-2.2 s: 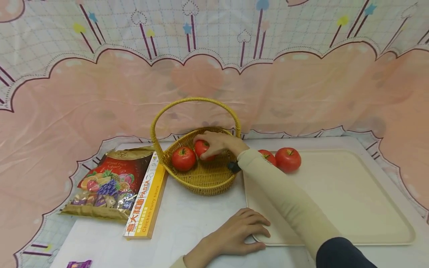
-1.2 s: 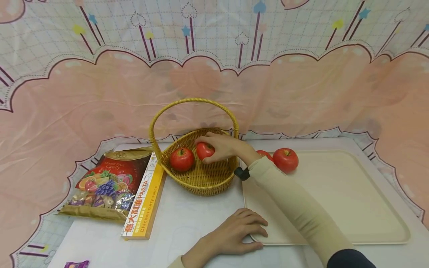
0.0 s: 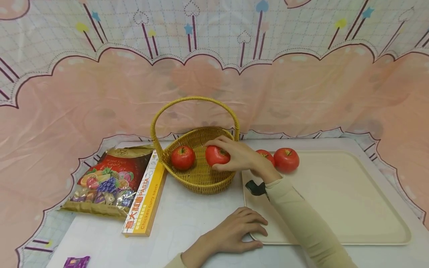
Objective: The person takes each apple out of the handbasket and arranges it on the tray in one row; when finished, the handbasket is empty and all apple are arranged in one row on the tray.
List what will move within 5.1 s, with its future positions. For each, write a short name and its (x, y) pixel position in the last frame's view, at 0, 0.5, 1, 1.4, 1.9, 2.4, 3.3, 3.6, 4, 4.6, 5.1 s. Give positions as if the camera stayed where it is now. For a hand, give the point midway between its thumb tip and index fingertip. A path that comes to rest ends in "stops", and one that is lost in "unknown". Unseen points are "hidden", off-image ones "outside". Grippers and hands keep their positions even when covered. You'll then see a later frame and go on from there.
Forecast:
red apple: (217, 156) (222, 158) (233, 160) (239, 161) (248, 160) (259, 154) (278, 149) (282, 149) (291, 147) (300, 147) (305, 148)
right hand: (205, 156) (209, 158) (221, 160) (228, 161) (236, 159) (246, 152) (266, 146) (270, 144) (279, 142) (290, 140) (296, 140)

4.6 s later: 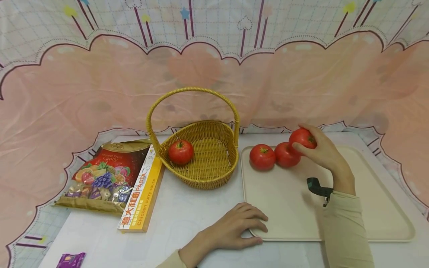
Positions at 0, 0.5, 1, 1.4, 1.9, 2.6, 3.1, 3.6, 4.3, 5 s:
red apple: (302, 141) (307, 142) (312, 144) (312, 147) stops
right hand: (292, 134) (298, 134) (302, 136) (301, 142) (302, 145) (301, 144) (301, 137) (285, 137) (262, 140) (228, 142)

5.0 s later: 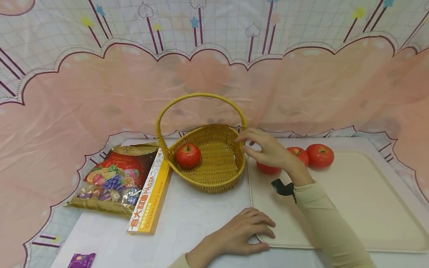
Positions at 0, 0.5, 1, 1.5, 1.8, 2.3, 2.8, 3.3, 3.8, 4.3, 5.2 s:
red apple: (188, 156) (188, 156) (188, 156) (188, 156) (188, 156) (188, 156) (188, 158) (189, 161) (191, 160) (195, 159) (203, 156)
right hand: (235, 146) (216, 146) (197, 147) (189, 151) (184, 150) (177, 155) (177, 160) (177, 166) (181, 163) (185, 162) (192, 160)

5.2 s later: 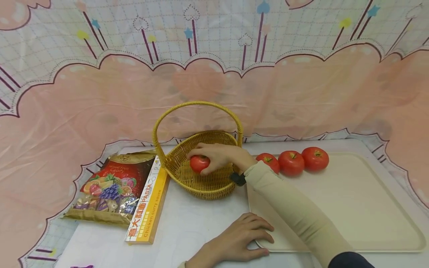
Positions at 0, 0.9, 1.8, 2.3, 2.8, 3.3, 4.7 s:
red apple: (200, 163) (208, 165) (220, 164) (227, 164) (238, 166) (249, 168) (280, 156)
right hand: (190, 166) (197, 168) (208, 166) (216, 165) (226, 168) (236, 168) (269, 155)

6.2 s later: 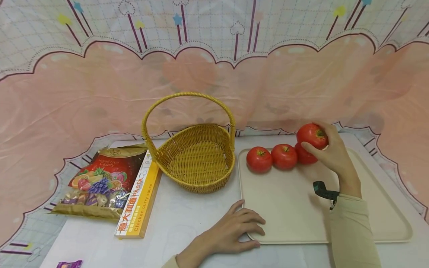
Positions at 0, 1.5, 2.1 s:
red apple: (312, 138) (333, 141) (331, 147)
right hand: (303, 132) (324, 133) (323, 140)

